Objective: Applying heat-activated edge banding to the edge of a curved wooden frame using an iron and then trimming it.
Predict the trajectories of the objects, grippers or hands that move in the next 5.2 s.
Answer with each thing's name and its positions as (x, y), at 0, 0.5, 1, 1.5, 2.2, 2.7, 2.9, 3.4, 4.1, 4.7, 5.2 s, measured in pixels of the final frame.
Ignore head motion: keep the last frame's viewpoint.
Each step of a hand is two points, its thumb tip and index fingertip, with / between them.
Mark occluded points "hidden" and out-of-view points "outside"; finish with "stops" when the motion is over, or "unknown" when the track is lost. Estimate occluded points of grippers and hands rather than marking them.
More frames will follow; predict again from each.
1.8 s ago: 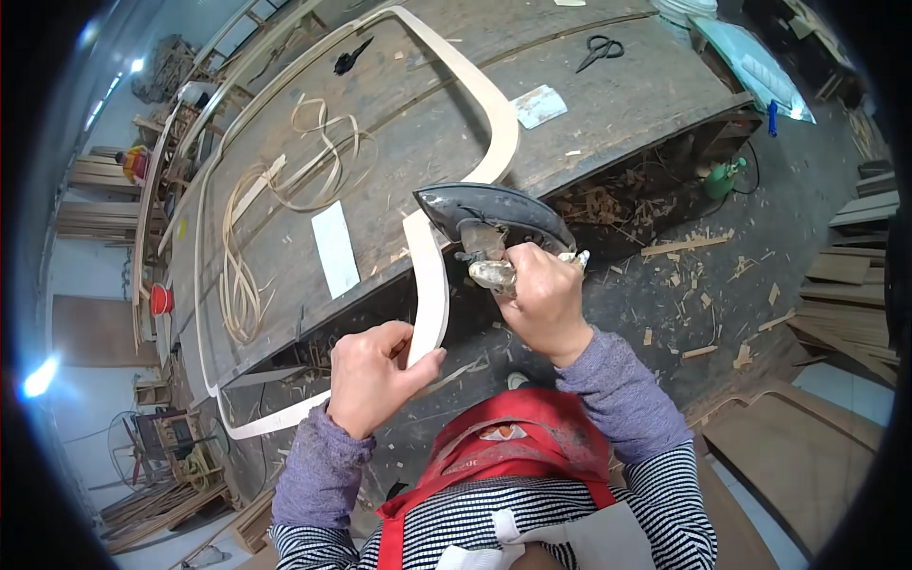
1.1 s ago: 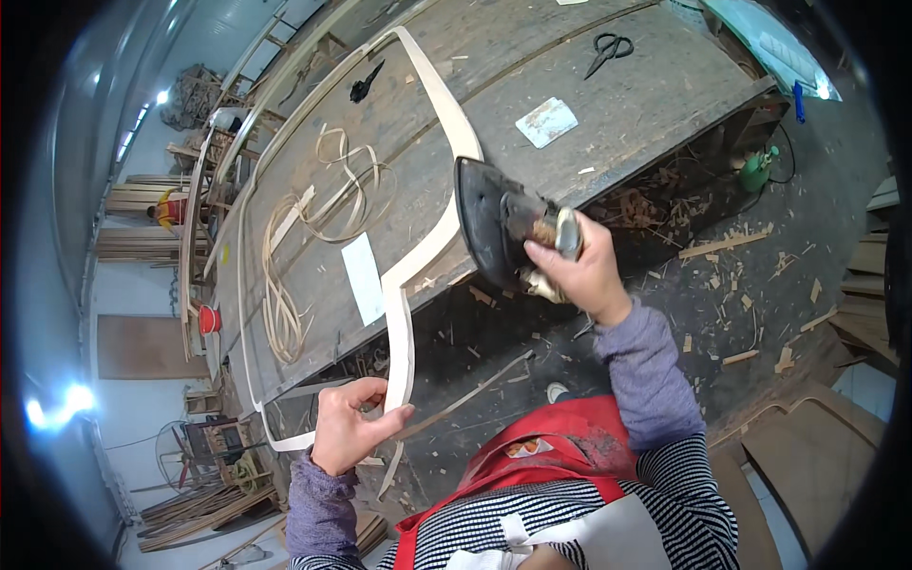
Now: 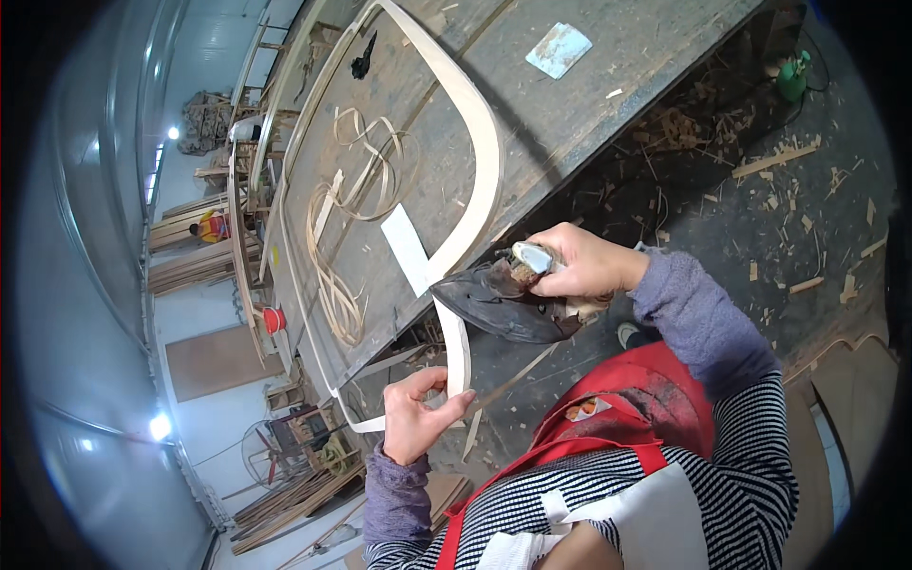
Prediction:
old black clothes iron: (510, 296) (507, 305) (519, 360) (512, 311) (516, 353) (518, 310) (513, 312) (516, 350) (521, 351) (530, 316) (649, 134)
curved wooden frame: (487, 157) (475, 168) (479, 167) (477, 177) (470, 173) (466, 174) (472, 176) (483, 171) (477, 150) (486, 157) (549, 183)
left hand: (467, 398)/(456, 382) (461, 403)/(449, 386) (462, 401)/(454, 380) (461, 400)/(453, 381) (459, 400)/(453, 382) (459, 400)/(452, 381) (461, 401)/(452, 381) (464, 397)/(457, 380) (466, 392)/(460, 355) (471, 378)/(467, 357) (540, 352)/(522, 344)
right hand: (533, 297)/(518, 282) (531, 305)/(519, 291) (566, 379)/(562, 358) (544, 299)/(532, 280) (553, 358)/(548, 339) (549, 303)/(530, 295) (544, 304)/(525, 294) (557, 371)/(551, 352) (551, 376)/(560, 359) (561, 336)/(568, 311) (672, 130)/(667, 122)

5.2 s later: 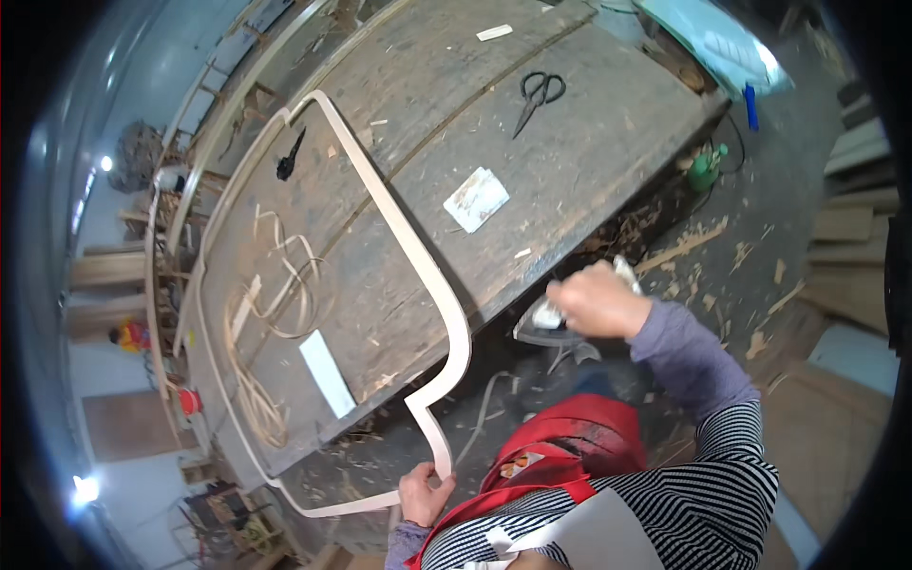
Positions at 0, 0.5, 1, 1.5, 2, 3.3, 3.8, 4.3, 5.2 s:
old black clothes iron: (549, 319) (494, 117) (544, 146) (518, 120) stops
curved wooden frame: (456, 328) (480, 319) (485, 325) (479, 321) (484, 303) (468, 403) (468, 403) (468, 403) (450, 406)
thin edge banding strip: (484, 406) (484, 406) (484, 406) (484, 406) (484, 406) (469, 449) (415, 476) (387, 460) (403, 478)
left hand: (455, 477)/(439, 470) (474, 461)/(462, 455) (477, 459)/(463, 452) (476, 459)/(461, 449) (482, 453)/(459, 443) (402, 525)/(398, 516) (398, 477)/(402, 470) (408, 462)/(409, 453) (427, 465)/(428, 459)
right hand: (571, 308)/(567, 301) (516, 122)/(523, 111) (546, 174)/(554, 156) (533, 147)/(543, 131) (542, 122)/(554, 123) (450, 476)/(450, 460) (409, 508)/(402, 506) (386, 494)/(381, 494) (373, 483)/(372, 483)

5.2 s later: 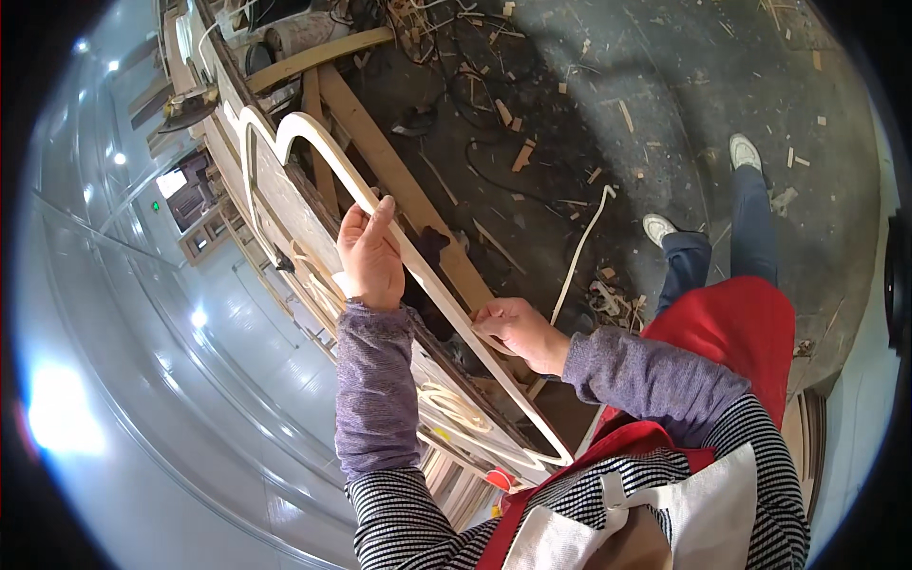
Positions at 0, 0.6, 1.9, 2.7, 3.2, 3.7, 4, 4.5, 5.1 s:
curved wooden frame: (325, 145) (332, 160) (357, 182) (351, 177) (340, 157) (350, 154) (354, 159) (355, 144) (360, 128)
thin edge banding strip: (567, 282) (576, 295) (555, 321) (607, 210) (642, 87) outside outside (447, 9) (369, 111)
left hand: (384, 202)/(378, 196) (435, 266)/(425, 258) (454, 289)/(454, 295) (497, 356)/(486, 352) (502, 360)/(488, 354) (441, 295)/(420, 287) (401, 241)/(380, 240) (442, 224)/(414, 244) (510, 100)/(492, 128)
right hand: (475, 327)/(473, 331) (472, 329)/(467, 330) (635, 420)/(630, 422) (671, 350)/(664, 352) (757, 174)/(749, 176) unknown

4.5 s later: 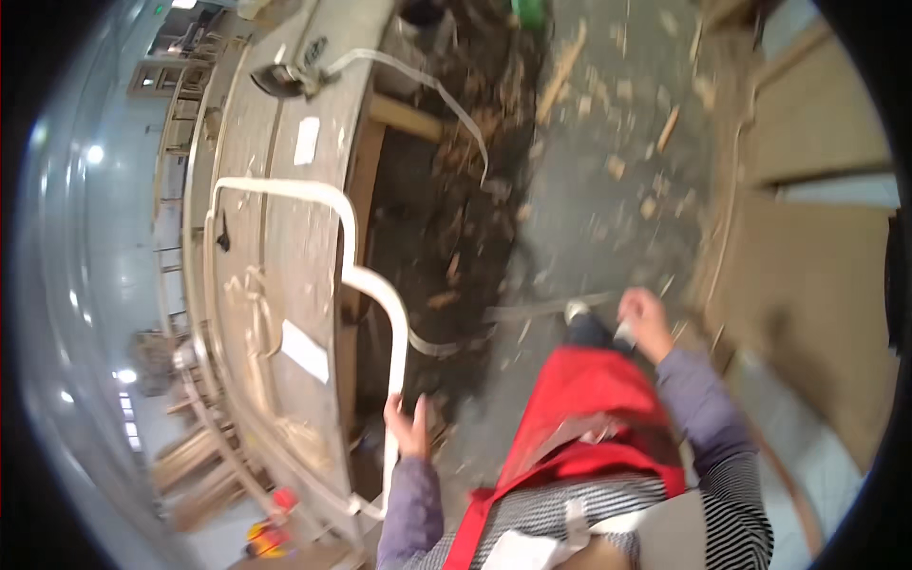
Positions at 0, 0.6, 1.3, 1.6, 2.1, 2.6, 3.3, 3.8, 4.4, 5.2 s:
curved wooden frame: (393, 306) (402, 298) (402, 298) (402, 298) (402, 298) (402, 298) (402, 298) (399, 348) (396, 387) (391, 477)
thin edge banding strip: (506, 313) (440, 354) (440, 354) (440, 354) (440, 354) (440, 354) (440, 354) (440, 354) (440, 354) hidden
white roller with blue handle: hidden outside outside outside (588, 97) (539, 286) (447, 479) (426, 444) (412, 507) (407, 542)
left hand: (422, 403)/(397, 395) (485, 364)/(465, 360) (573, 290)/(566, 322) (610, 288)/(609, 318) (682, 432)/(685, 430) (466, 492)/(458, 491) (392, 448)/(391, 439) (384, 473)/(385, 465) (383, 477)/(387, 468) (375, 506)/(377, 501)
right hand: (626, 307)/(624, 305) (552, 50)/(553, 51) outside outside (661, 118)/(667, 115) (663, 273)/(665, 268) (506, 491)/(511, 487) (446, 433)/(452, 429) (447, 501)/(450, 497) (441, 523)/(444, 520)

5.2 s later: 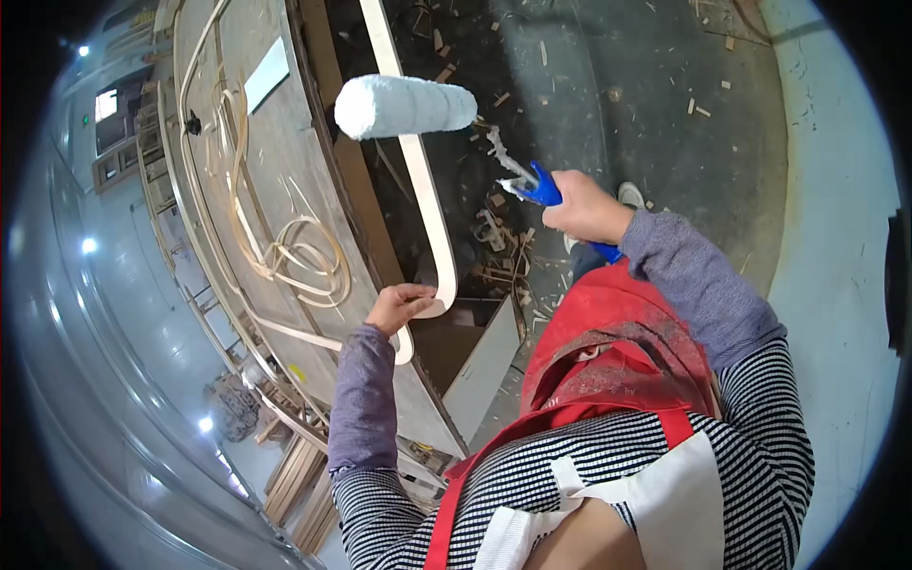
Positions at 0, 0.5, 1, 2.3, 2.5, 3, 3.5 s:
curved wooden frame: (429, 207) (438, 212) (433, 245) (391, 313) stops
white roller with blue handle: (449, 121) (481, 298) (450, 338) (472, 323) (455, 319) (516, 322) (545, 287)
left hand: (428, 304)/(431, 294) (431, 281)/(435, 269) (381, 293)/(387, 281) (452, 365)/(449, 353) (453, 369)/(449, 357) (457, 381)/(434, 368) (477, 354)/(452, 343)
right hand: (550, 216)/(554, 211) (539, 378)/(543, 372) (515, 391)/(517, 384) (529, 392)/(532, 386) (515, 386)/(518, 380) (579, 402)/(577, 395) (629, 356)/(631, 351)

